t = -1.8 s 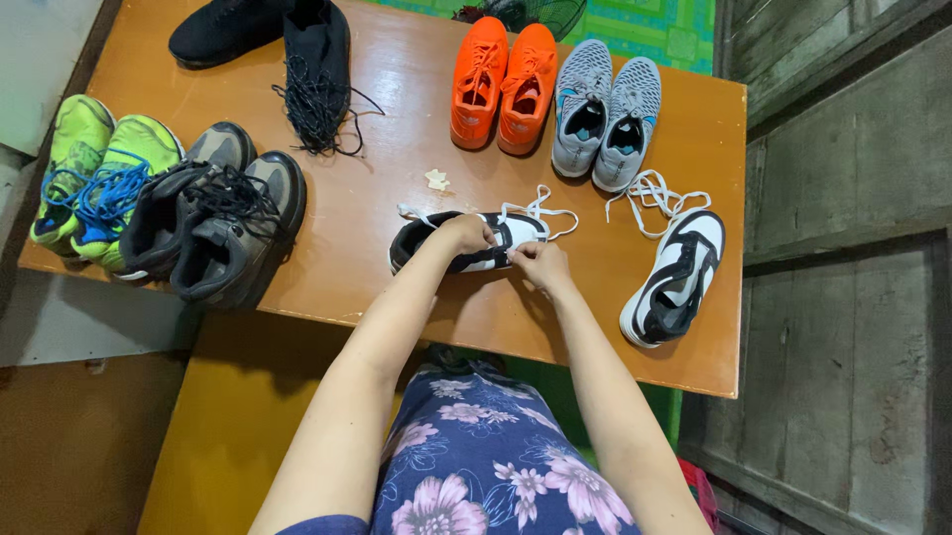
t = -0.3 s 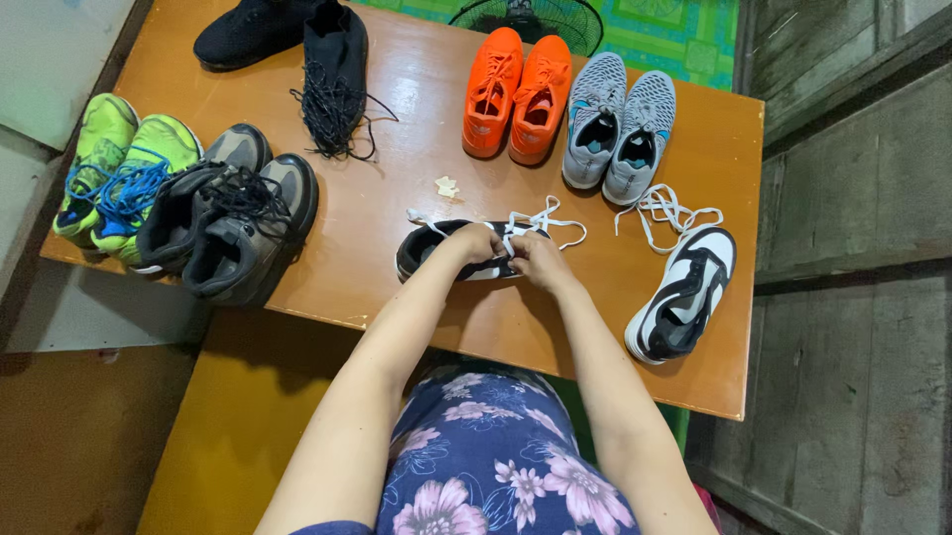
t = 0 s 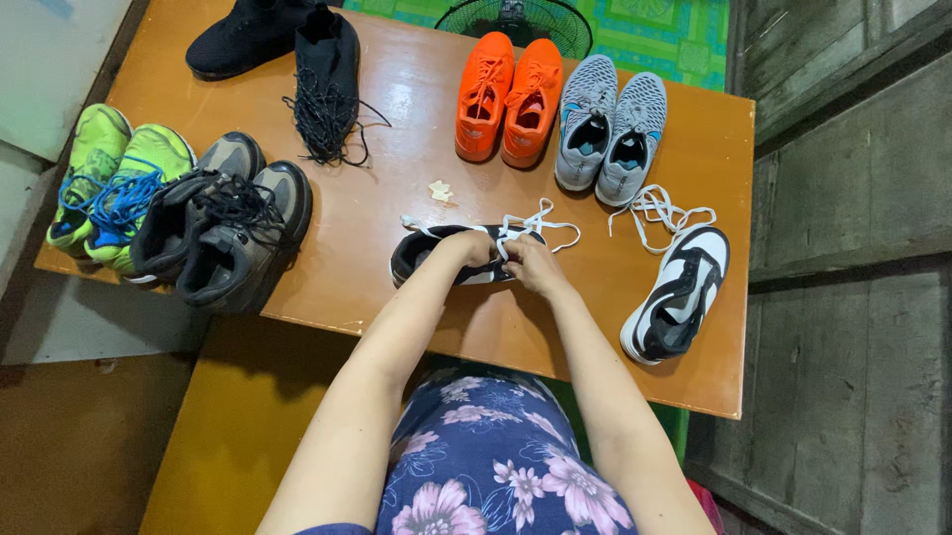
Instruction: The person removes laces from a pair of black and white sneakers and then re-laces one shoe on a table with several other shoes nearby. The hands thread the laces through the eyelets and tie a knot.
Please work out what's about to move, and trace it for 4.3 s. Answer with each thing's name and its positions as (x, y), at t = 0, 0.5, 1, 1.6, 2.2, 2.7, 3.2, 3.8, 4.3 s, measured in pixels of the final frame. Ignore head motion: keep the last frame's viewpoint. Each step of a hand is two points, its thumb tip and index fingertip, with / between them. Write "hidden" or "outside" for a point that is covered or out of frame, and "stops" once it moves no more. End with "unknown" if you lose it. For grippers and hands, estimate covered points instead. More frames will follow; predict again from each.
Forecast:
black and white sneaker: (469, 254) (465, 255) (467, 259) (463, 262) (435, 277) stops
white shoelace: (531, 229) (528, 230) (524, 230) (518, 229) (558, 224) (494, 285) (439, 238) (469, 257) (490, 259)
left hand: (481, 262)/(491, 261) (486, 262)/(488, 263) (466, 256)/(471, 249) (464, 229)/(465, 231) (467, 226)/(470, 227) (475, 215)/(479, 216) (334, 109)/(334, 101) (453, 219)/(453, 214) (411, 220)/(402, 227)
right hand: (506, 270)/(502, 256) (503, 272)/(498, 256) (506, 273)/(503, 256) (510, 242)/(511, 243) (667, 184)/(642, 153) (481, 280)/(487, 237) (481, 286)/(481, 250) (454, 230)/(451, 207) (515, 224)/(507, 223)

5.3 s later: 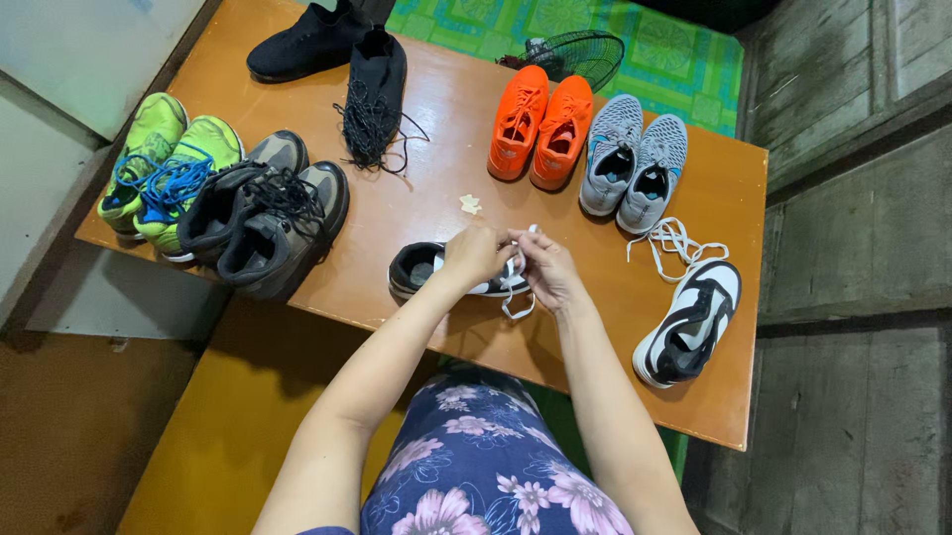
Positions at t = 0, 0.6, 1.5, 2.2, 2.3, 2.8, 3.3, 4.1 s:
left hand: (513, 250)/(508, 245) (494, 223)/(492, 228) (493, 229)/(495, 229) (504, 213)/(506, 220) (506, 213)/(509, 221) (514, 224)/(513, 231) (511, 235)/(512, 241) (510, 219)/(510, 218)
right hand: (524, 240)/(512, 237) (566, 227)/(558, 222) (528, 233)/(518, 227) (515, 236)/(509, 228) (519, 230)/(515, 221) (521, 228)/(521, 219) (521, 238)/(518, 232) (518, 246)/(524, 215)

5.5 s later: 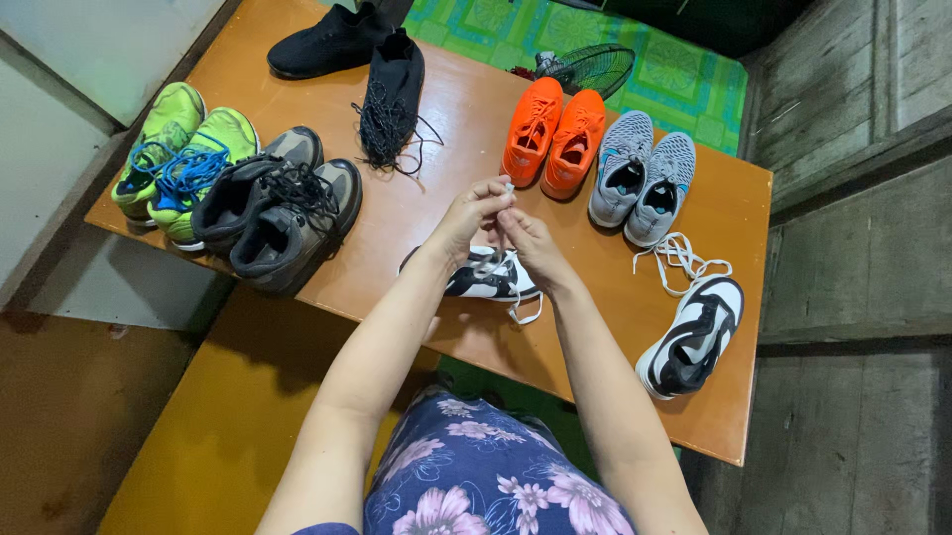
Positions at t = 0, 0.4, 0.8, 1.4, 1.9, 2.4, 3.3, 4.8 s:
white shoelace: (510, 259) (509, 236) (503, 259) (506, 247) (492, 238) (479, 224) (505, 252) (502, 269)
left hand: (505, 197)/(506, 197) (459, 173)/(458, 171) (473, 202)/(471, 207) (487, 209)/(492, 225) (455, 188)/(466, 205) (420, 159)/(438, 163) (503, 273)/(504, 264) (496, 271)/(488, 269)
right hand: (503, 214)/(488, 221) (522, 236)/(513, 250) (527, 242)/(520, 256) (515, 253)/(508, 262) (501, 282)/(503, 274) (503, 273)/(503, 274) (509, 273)/(501, 275) (531, 303)/(533, 299)

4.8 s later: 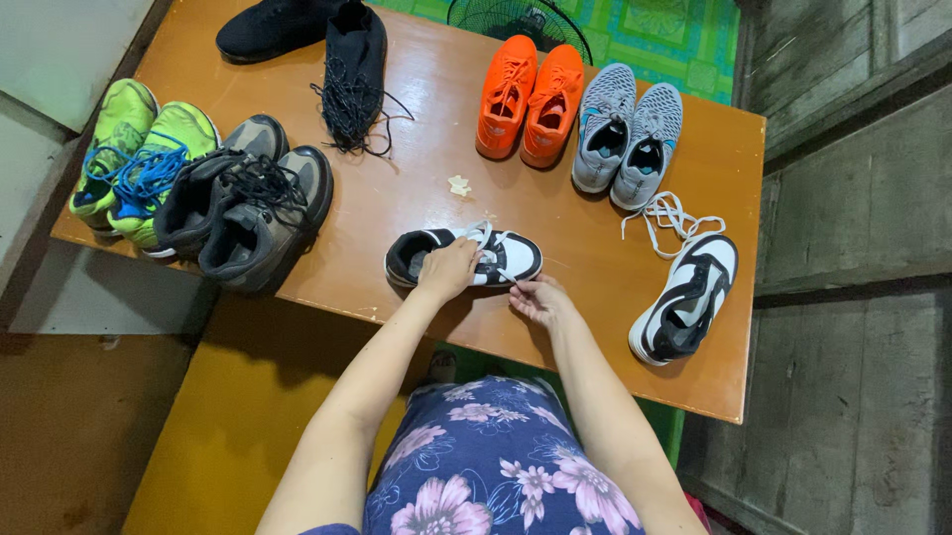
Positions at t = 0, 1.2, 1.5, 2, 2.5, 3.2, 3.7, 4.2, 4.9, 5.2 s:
white shoelace: (488, 250) (480, 236) (481, 235) (469, 225) (462, 217) (501, 265) (512, 280) (498, 263) (484, 252) (476, 213)
left hand: (480, 254)/(472, 252) (475, 247)/(470, 250) (470, 238)/(470, 245) (439, 206)/(445, 215) (426, 186)/(431, 194) (505, 258)/(508, 275) (524, 281)/(525, 298) (495, 236)/(499, 252) (485, 235)/(488, 252) (465, 176)/(468, 185)
right hand: (521, 280)/(523, 276) (537, 238)/(518, 223) (525, 256)/(534, 220) (516, 265)/(536, 215) (508, 264)/(513, 237) (508, 262)/(503, 232) (506, 261)/(503, 231) (503, 267)/(504, 231) (499, 265)/(503, 233) (498, 276)/(502, 233)

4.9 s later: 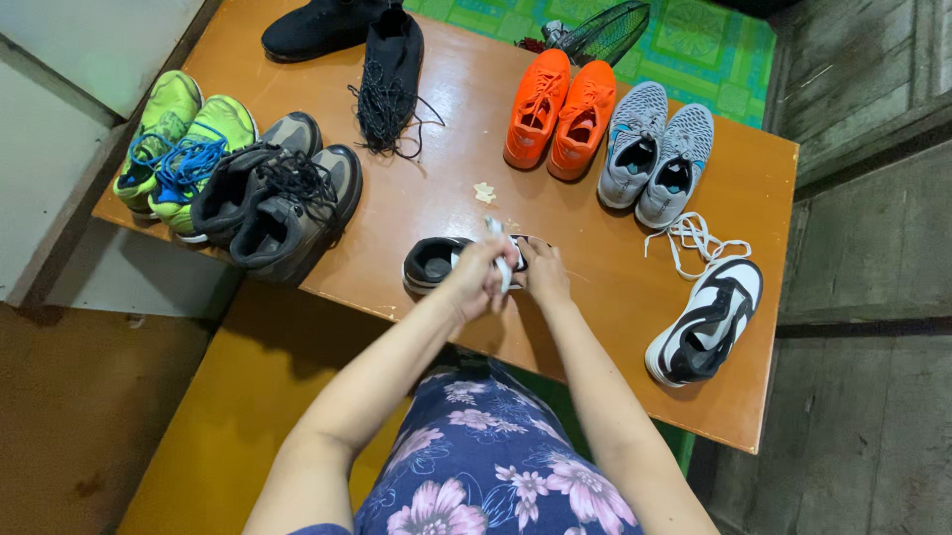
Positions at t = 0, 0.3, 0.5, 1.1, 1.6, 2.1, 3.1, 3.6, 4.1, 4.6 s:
white shoelace: (501, 259) (496, 220) (495, 210) (518, 226) (524, 276) (517, 236) (602, 238) (588, 269) (596, 269) (582, 267)
left hand: (503, 242)/(505, 259) (488, 183)/(490, 192) (479, 167)/(483, 175) (523, 218)/(525, 231) (536, 294)/(537, 306) (518, 188)/(507, 188) (569, 168)/(573, 170) (504, 252)/(488, 234) (493, 252)/(489, 232) (557, 165)/(558, 169)
right hand: (514, 273)/(520, 242) (512, 284)/(520, 242) (513, 285)/(520, 244) (518, 280)/(524, 246) (515, 272)/(523, 240) (524, 268)/(531, 236) (672, 230)/(666, 230) (712, 265)/(718, 250) (742, 240)/(748, 225) (739, 232)/(738, 217)

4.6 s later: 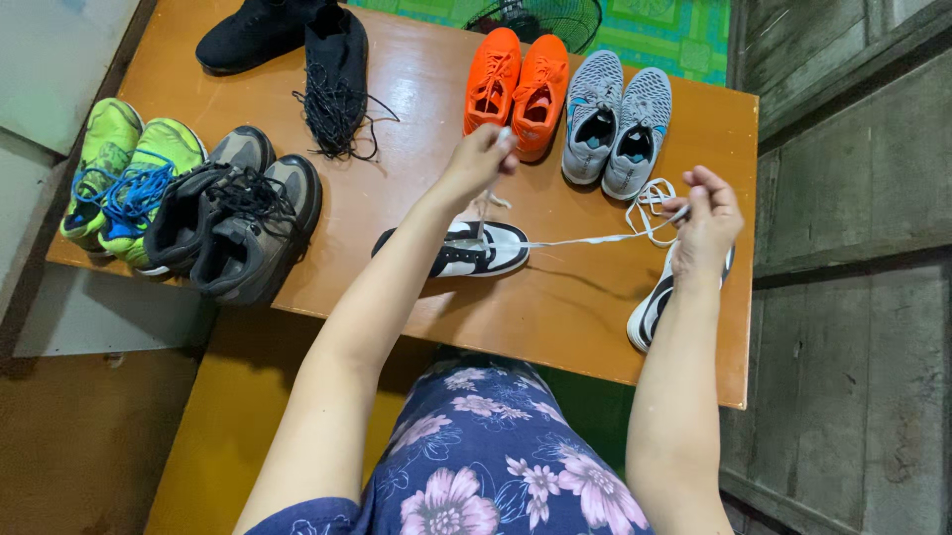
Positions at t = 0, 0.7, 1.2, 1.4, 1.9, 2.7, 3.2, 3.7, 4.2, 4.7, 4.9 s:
white shoelace: (550, 241) (577, 230) (515, 239) (504, 246) (511, 263) (528, 276) (530, 271) (520, 274) (515, 269) stops
left hand: (511, 140)/(514, 144) (600, 301)/(596, 303) (569, 350)/(569, 349) (552, 337)/(557, 331) (473, 209)/(487, 221) (499, 218)/(509, 230) (486, 233)/(488, 226) (466, 238)/(477, 237) stops
right hand: (699, 185)/(697, 170) (705, 169)/(709, 146) (656, 104)/(663, 67) (590, 89)/(584, 53) (522, 184)/(501, 164) (517, 227)/(510, 223) (576, 194)/(571, 186) (503, 221)/(497, 214) (496, 221)/(495, 215) (484, 222)/(483, 218) (483, 220)/(482, 217)

